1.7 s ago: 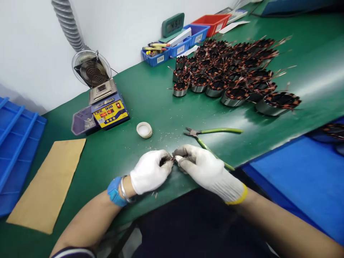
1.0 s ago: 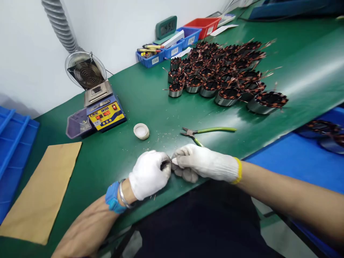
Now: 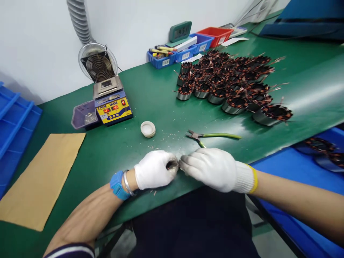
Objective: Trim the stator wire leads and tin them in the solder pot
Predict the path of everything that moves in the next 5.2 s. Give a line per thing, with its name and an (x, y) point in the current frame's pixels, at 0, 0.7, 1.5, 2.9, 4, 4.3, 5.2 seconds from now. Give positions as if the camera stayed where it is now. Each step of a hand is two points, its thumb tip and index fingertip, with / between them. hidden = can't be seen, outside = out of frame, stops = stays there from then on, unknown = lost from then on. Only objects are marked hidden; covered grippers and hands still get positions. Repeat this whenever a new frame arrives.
copper-wound stator: (171, 166) (170, 165) (167, 194) (163, 164) (172, 165) (172, 164) (173, 168)
left hand: (173, 167)/(174, 171) (176, 171)/(174, 169) (173, 206)/(174, 201) (142, 151)/(149, 141) (173, 161)/(172, 166) (173, 161)/(174, 166) (173, 163)/(175, 168)
right hand: (184, 170)/(184, 172) (183, 173)/(182, 170) (204, 190)/(190, 180) (181, 177)/(178, 170) (183, 162)/(178, 160) (181, 162)/(179, 165) (185, 163)/(178, 164)

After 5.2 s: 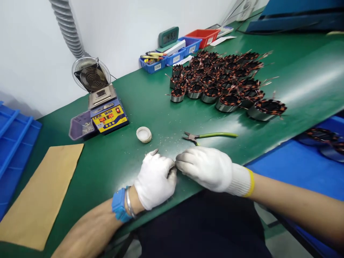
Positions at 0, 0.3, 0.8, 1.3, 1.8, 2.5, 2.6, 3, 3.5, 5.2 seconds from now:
copper-wound stator: (171, 173) (171, 173) (171, 173) (171, 173) (168, 173) (159, 174) (166, 177) (168, 172) (165, 171) hidden
left hand: (170, 168)/(172, 173) (170, 169)/(172, 173) (171, 169)/(172, 173) (171, 170)/(172, 173) (168, 167)/(169, 171) (161, 174)/(164, 157) (166, 174)/(170, 166) (170, 167)/(172, 171) (167, 167)/(169, 169) unknown
right hand: (182, 167)/(176, 168) (181, 166)/(178, 167) (181, 167)/(180, 170) (181, 168)/(182, 175) (188, 157)/(187, 161) (173, 174)/(173, 179) (174, 172)/(174, 176) (180, 162)/(182, 166) (176, 171)/(176, 172) unknown

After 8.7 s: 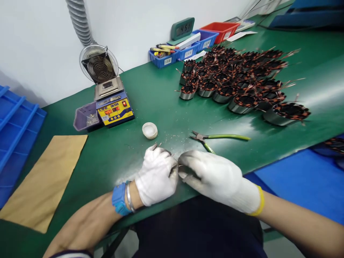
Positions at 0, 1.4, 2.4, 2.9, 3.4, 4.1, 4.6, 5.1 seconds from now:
copper-wound stator: (172, 171) (173, 175) (172, 170) (173, 169) (173, 169) (173, 174) (173, 177) (171, 183)
green-handled cutting pliers: (211, 140) (211, 140) (211, 140) hidden hidden (201, 186) (200, 184) (195, 175)
left hand: (174, 166)/(175, 170) (176, 169)/(176, 173) (170, 165)/(171, 170) (170, 163)/(171, 167) (171, 161)/(171, 166) (174, 168)/(172, 174) (174, 171)/(174, 175) (174, 179)/(172, 184)
right hand: (185, 169)/(179, 166) (186, 171)/(179, 170) (217, 160)/(218, 127) unknown

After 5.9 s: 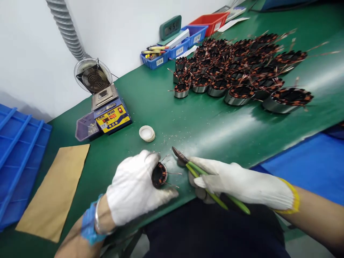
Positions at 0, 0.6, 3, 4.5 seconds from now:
copper-wound stator: (158, 175) (154, 176) (84, 175) (84, 175)
copper-wound stator: (288, 100) (288, 100) (171, 175) (166, 166)
green-handled cutting pliers: (197, 171) (192, 177) (199, 144) (199, 144)
left hand: (171, 184)/(161, 165) (155, 162)/(150, 158) (175, 180)/(168, 170) (168, 168)/(169, 173)
right hand: (190, 183)/(190, 176) (185, 192)/(181, 180) unknown

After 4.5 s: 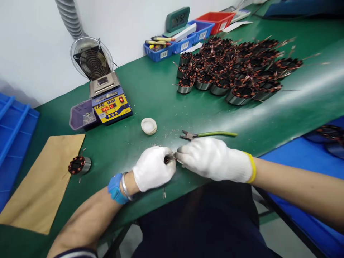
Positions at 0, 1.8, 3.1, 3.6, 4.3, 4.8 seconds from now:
copper-wound stator: (169, 158) (172, 202) (164, 166) (174, 171) (173, 166) (173, 168)
left hand: (171, 160)/(171, 165) (180, 217)/(184, 203) (162, 164)/(164, 145) (172, 165)/(168, 165) (172, 162)/(174, 166) (174, 162)/(174, 168)
right hand: (182, 159)/(183, 163) (204, 189)/(197, 189) (178, 182)/(177, 165) (182, 165)/(177, 166) (177, 161)/(177, 160) (183, 163)/(178, 161)

